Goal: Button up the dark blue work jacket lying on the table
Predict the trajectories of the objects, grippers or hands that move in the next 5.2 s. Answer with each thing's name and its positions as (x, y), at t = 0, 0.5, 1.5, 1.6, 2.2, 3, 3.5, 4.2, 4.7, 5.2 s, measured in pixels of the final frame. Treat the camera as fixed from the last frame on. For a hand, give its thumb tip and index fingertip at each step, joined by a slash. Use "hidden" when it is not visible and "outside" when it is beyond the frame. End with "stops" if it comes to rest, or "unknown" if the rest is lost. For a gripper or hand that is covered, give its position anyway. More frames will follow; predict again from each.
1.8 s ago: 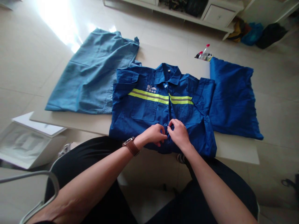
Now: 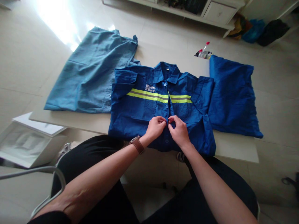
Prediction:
dark blue work jacket with reflective stripes: (163, 114) (163, 113) (163, 114) (163, 114) (163, 118) (164, 121) stops
left hand: (165, 123)/(167, 123) (166, 124)/(166, 122) (168, 126)/(165, 120) (167, 127)/(165, 120) (166, 136)/(168, 132) (166, 123)/(167, 119) (165, 121)/(167, 120) (169, 120)/(169, 120) (168, 121)/(168, 119) (168, 122)/(168, 118)

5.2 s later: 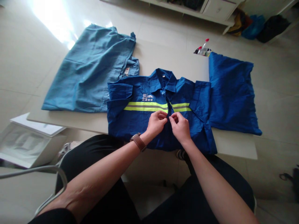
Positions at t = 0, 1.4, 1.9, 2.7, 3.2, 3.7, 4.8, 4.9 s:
dark blue work jacket with reflective stripes: (163, 120) (162, 125) (163, 127) stops
left hand: (167, 120)/(167, 116) (166, 125)/(165, 123) (165, 109)/(164, 105) (166, 110)/(165, 109) (165, 111)/(168, 111) stops
right hand: (170, 117)/(170, 119) (174, 117)/(170, 114) (174, 116)/(169, 112) (176, 116)/(170, 109) (172, 113)/(169, 110) (171, 114)/(168, 110) stops

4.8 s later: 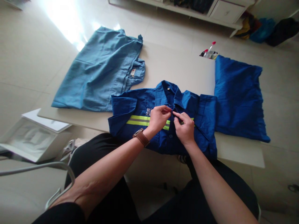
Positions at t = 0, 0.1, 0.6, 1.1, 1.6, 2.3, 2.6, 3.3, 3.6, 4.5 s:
dark blue work jacket with reflective stripes: (167, 130) (167, 130) (166, 130) (167, 130) (167, 130) (167, 130) (167, 130) (167, 130) (166, 130) (161, 131)
left hand: (169, 113)/(173, 112) (169, 114)/(172, 112) (172, 111)/(173, 113) (172, 111)/(172, 112) (172, 111)/(172, 112) (173, 111)/(171, 111) (172, 111)/(171, 111) (172, 113)/(166, 109) (172, 113)/(168, 111) (110, 106)/(106, 97)
right hand: (176, 117)/(171, 112) (176, 117)/(171, 112) (176, 117)/(171, 112) (175, 117)/(171, 112) (175, 117)/(171, 112) (176, 117)/(172, 110) (176, 116)/(172, 109) (174, 117)/(172, 109) (173, 119)/(171, 109) (189, 124)/(188, 121)

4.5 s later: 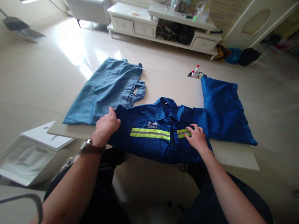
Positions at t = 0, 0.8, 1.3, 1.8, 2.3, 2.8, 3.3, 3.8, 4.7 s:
dark blue work jacket with reflective stripes: (163, 141) (166, 142) (164, 143) (164, 116) (161, 120) (161, 120) (162, 121) (165, 123) (159, 121)
left hand: (118, 121)/(114, 113) (129, 117)/(127, 110) (124, 109)/(124, 108) (129, 56)/(126, 50) (152, 132)/(154, 121) (152, 126)/(152, 114) (151, 131)/(152, 119) (152, 130)/(154, 118) (142, 133)/(145, 122)
right hand: (186, 133)/(186, 130) (218, 132)/(223, 128) (204, 114)/(204, 117) (218, 75)/(220, 75) (212, 102)/(214, 105) (188, 116)/(184, 109) (185, 103)/(187, 98) (180, 94)/(183, 92) (136, 79)/(136, 78)

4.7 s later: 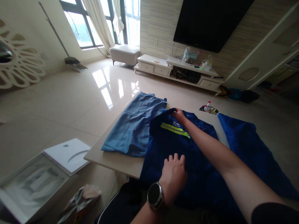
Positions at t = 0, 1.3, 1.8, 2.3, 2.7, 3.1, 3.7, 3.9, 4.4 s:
dark blue work jacket with reflective stripes: (189, 156) (193, 160) (187, 157) (194, 164) (194, 162) (191, 162) (191, 160) stops
left hand: (186, 172)/(184, 159) (151, 167)/(149, 171) unknown
right hand: (167, 114)/(166, 112) (251, 197)/(248, 201) (226, 214)/(225, 212) (235, 222)/(236, 218) (199, 211)/(199, 209) (197, 209)/(195, 208) (198, 216)/(191, 206) (203, 192)/(199, 184) (188, 147)/(187, 142)

